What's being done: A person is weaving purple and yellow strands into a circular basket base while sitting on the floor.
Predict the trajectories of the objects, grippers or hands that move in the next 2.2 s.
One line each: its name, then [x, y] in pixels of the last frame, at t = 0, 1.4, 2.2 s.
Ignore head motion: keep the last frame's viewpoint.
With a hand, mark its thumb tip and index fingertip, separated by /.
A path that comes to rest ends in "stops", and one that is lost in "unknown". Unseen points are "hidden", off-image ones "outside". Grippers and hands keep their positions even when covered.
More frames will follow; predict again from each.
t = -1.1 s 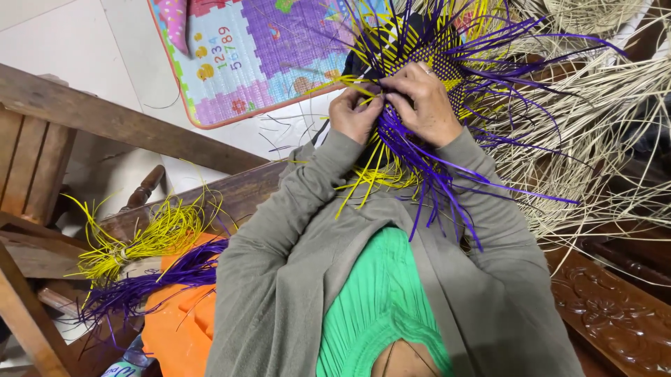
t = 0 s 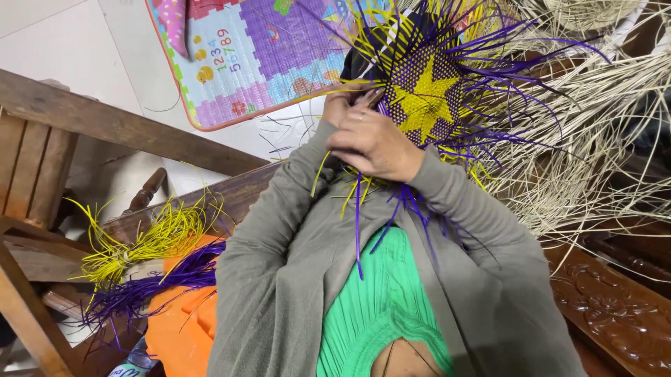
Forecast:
right hand: [332, 149]/[331, 146] [382, 93]/[386, 89] [388, 103]/[382, 95]

